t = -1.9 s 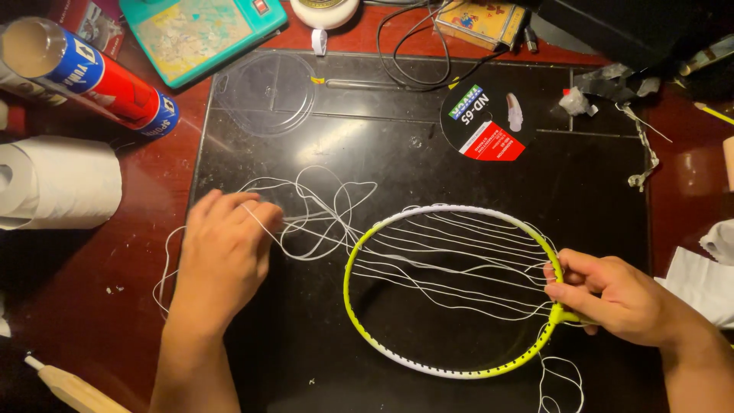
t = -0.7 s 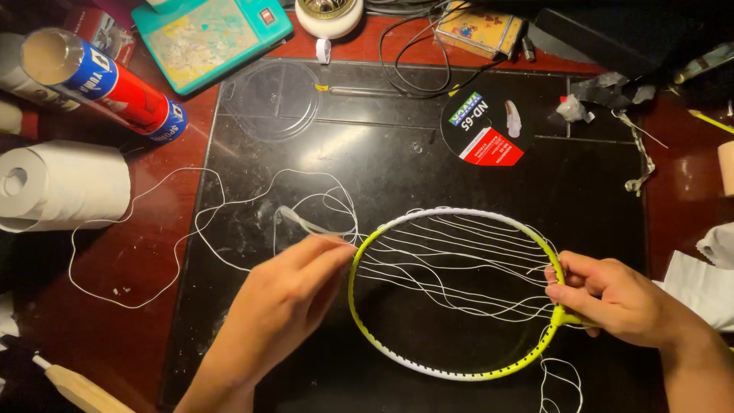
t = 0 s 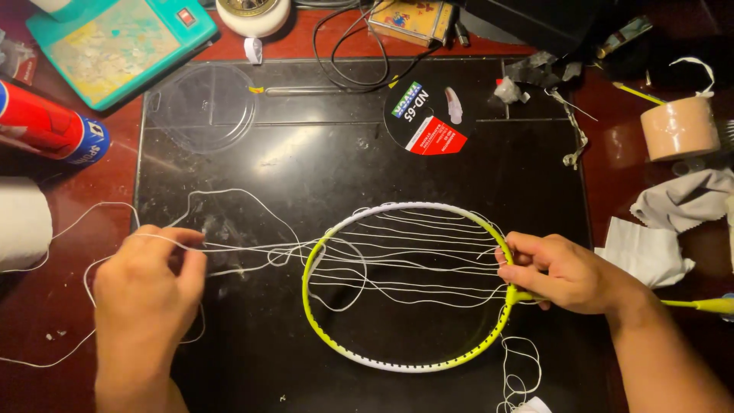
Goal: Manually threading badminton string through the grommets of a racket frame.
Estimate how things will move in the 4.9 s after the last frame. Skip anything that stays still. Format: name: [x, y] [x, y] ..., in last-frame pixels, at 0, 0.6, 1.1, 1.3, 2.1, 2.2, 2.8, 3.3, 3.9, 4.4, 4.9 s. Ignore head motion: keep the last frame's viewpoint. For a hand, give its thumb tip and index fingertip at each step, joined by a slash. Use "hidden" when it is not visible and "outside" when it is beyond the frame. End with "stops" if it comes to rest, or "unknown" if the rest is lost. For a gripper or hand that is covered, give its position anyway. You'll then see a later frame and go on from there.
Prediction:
white badminton string: [321, 249] [321, 258] [319, 254] [313, 257] [317, 257] [319, 256] [310, 262] [313, 259] stops
left hand: [196, 247]/[194, 236] [87, 265]/[86, 264] [32, 283]/[29, 268] [134, 279]/[152, 249] [105, 225]/[99, 234] [48, 260]/[46, 261] [246, 316]/[275, 291] [280, 266]/[285, 253] [127, 234]/[121, 233] [183, 284]/[203, 234] [298, 266]/[295, 253]

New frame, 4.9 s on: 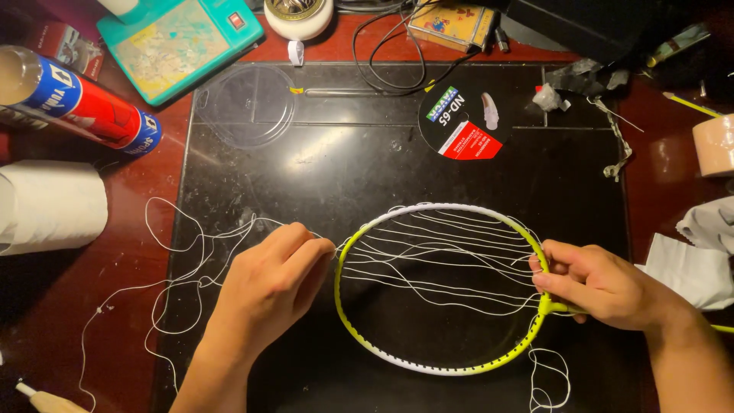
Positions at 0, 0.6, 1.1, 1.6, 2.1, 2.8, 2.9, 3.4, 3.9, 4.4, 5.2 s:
white badminton string: [346, 255] [341, 251] [344, 250] [344, 250] [343, 250] [337, 248] [338, 251] [380, 253] [380, 253] [389, 249] [395, 250]
left hand: [327, 260]/[326, 247] [231, 209]/[209, 240] [222, 202]/[211, 231] [229, 204]/[213, 241] [231, 204]/[221, 238] [239, 207]/[227, 233] [257, 210]/[241, 226] [369, 220]/[375, 196] [374, 232]/[392, 207] [369, 237]/[389, 207] [367, 246]/[390, 209]
right hand: [534, 279]/[532, 272] [531, 278]/[528, 274] [540, 282]/[533, 278] [543, 261]/[535, 280] [537, 275]/[531, 279] [534, 274]/[528, 280] [533, 276]/[528, 283] [534, 275]/[531, 281] [536, 270]/[521, 257] [543, 250]/[528, 245] [543, 250]/[527, 247]

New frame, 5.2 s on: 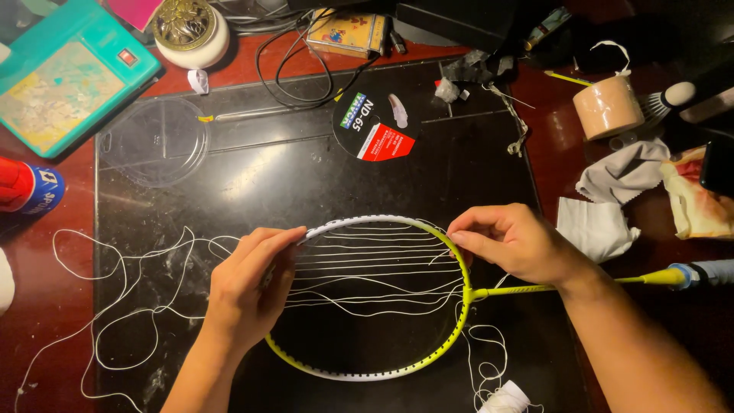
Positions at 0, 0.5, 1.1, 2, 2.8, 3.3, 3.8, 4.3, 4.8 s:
yellow and white badminton racket: [468, 295] [469, 294] [472, 292] [482, 287] stops
white badminton string: [315, 266] [313, 267] [294, 274] [293, 274] [298, 273] [298, 283] [314, 272] stops
left hand: [287, 268]/[299, 229] [288, 258]/[293, 231] [274, 255]/[280, 249] [210, 272]/[197, 229] [288, 262]/[295, 246] [287, 269]/[288, 263] [280, 256]/[280, 254] stops
right hand: [459, 239]/[447, 238] [459, 241]/[457, 241] [470, 235]/[465, 235] [467, 232]/[467, 235] [470, 235]/[464, 235] [468, 238]/[468, 241] [473, 242]/[462, 247] [472, 249]/[464, 248] [476, 250]/[476, 250]

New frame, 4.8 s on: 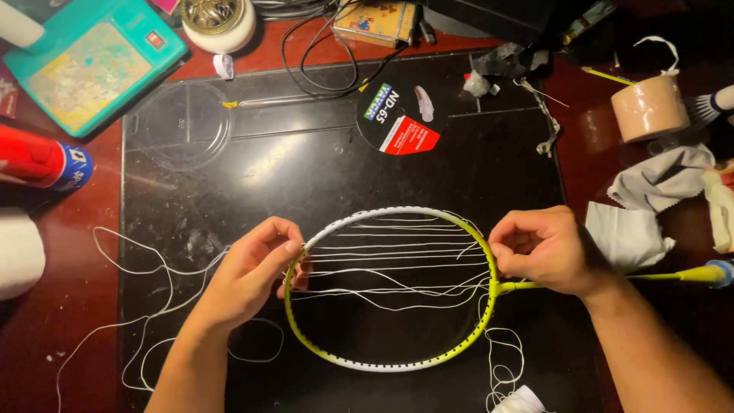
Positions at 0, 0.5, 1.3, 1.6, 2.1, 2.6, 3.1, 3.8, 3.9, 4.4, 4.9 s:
yellow and white badminton racket: [495, 288] [491, 288] [491, 289] [491, 291] [493, 289] [481, 285] [475, 283] [471, 278] [472, 278] [474, 278] [481, 277]
white badminton string: [327, 264] [321, 269] [318, 271] [318, 272] [321, 272] [327, 262] [320, 263] [319, 257] [319, 255] [313, 257] [305, 256]
left hand: [294, 244]/[299, 247] [294, 271]/[302, 248] [280, 268]/[296, 259] [279, 270]/[293, 268] [286, 264]/[284, 265] [264, 246]/[272, 256] [263, 242]/[273, 248] [272, 265]/[280, 237] [269, 262]/[278, 236] [263, 259]/[278, 233] [241, 254]/[254, 237]
right hand: [495, 251]/[495, 251] [499, 245]/[490, 244] [495, 248]/[492, 251] [496, 248]/[491, 255] [496, 250]/[493, 254] [495, 258]/[484, 260] [486, 263]/[483, 257] [500, 244]/[489, 255] [503, 243]/[499, 254] [479, 259]/[476, 247] [471, 278]/[475, 261]

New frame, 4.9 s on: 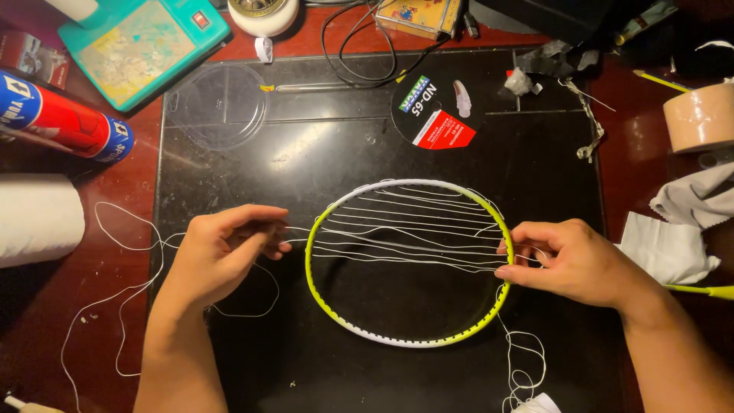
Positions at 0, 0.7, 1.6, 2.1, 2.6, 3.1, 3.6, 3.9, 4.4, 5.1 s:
white badminton string: [333, 239] [334, 236] [352, 233] [360, 233] [364, 231] [374, 234] [386, 242] [404, 246] [412, 241] [429, 244]
left hand: [271, 232]/[284, 216] [263, 227]/[259, 217] [234, 211]/[227, 205] [316, 278]/[304, 260] [311, 248]/[317, 253] stops
right hand: [500, 275]/[505, 258] [507, 276]/[509, 253] [516, 277]/[511, 256] [528, 269]/[506, 249] [535, 264]/[519, 242] [554, 267]/[589, 262] [671, 156]/[662, 148] [732, 161]/outside [543, 269]/[540, 251] [599, 238]/[594, 227]

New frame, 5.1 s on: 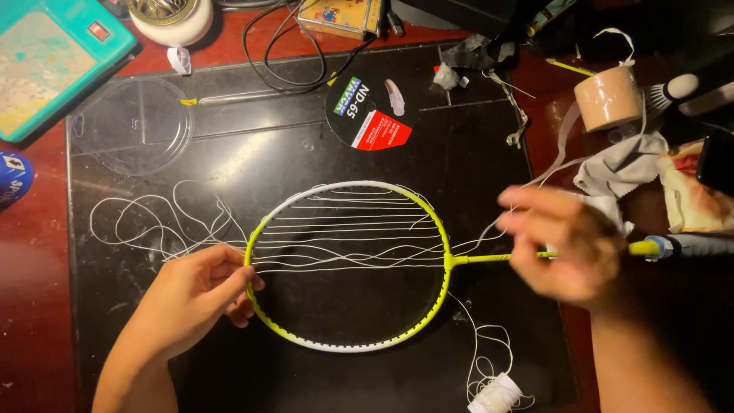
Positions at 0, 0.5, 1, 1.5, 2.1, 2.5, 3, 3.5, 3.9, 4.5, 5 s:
white badminton string: [367, 250] [373, 249] [374, 247] [381, 247] [381, 254] [383, 255] [391, 255] [393, 253] [394, 253] [398, 255] [400, 254]
right hand: [520, 225]/[513, 216] [636, 152]/[639, 152] [459, 254]/[459, 240] [623, 144]/[634, 125] [611, 141]/[615, 143] [475, 247]/[464, 231] [633, 139]/[646, 116] [498, 203]/[501, 196] [551, 178]/[565, 126] [624, 141]/[625, 139] [477, 235]/[475, 227]

